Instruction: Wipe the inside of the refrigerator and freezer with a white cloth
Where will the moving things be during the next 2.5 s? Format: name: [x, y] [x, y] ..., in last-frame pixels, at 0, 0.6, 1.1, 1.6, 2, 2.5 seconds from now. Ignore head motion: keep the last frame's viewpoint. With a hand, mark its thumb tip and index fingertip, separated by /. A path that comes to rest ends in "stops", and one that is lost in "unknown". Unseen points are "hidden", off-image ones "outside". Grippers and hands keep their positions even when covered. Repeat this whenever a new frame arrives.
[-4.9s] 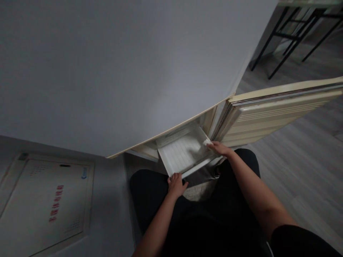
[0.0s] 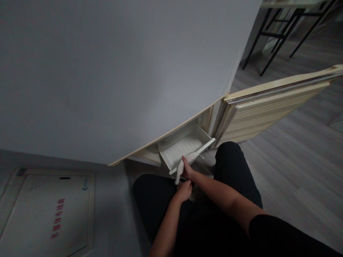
white cloth: hidden [191, 160] [195, 147] [194, 139] [184, 150] [171, 159]
left hand: [191, 185]/[193, 186] [190, 188]/[193, 185] [188, 175]/[185, 167] [196, 179]/[193, 173] [179, 164]/[178, 162] [172, 165]/[169, 165]

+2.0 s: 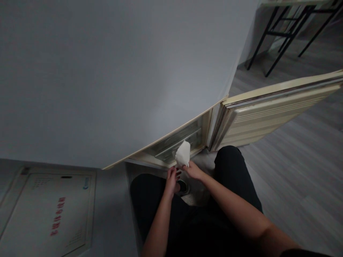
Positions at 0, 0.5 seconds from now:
white cloth: [183, 153] [169, 163]
left hand: [177, 168]/[176, 166] [170, 168]/[168, 168]
right hand: [182, 166]/[179, 164] [169, 165]/[167, 163]

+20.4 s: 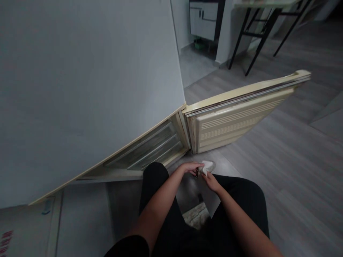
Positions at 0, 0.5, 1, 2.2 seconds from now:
white cloth: [206, 168] [204, 169] [193, 191] [213, 198]
left hand: [208, 165]/[203, 170] [200, 170]/[200, 168] [192, 194]/[202, 191] [224, 218]/[230, 204]
right hand: [201, 173]/[198, 171] [193, 177]/[191, 171] [190, 192]/[188, 187] unknown

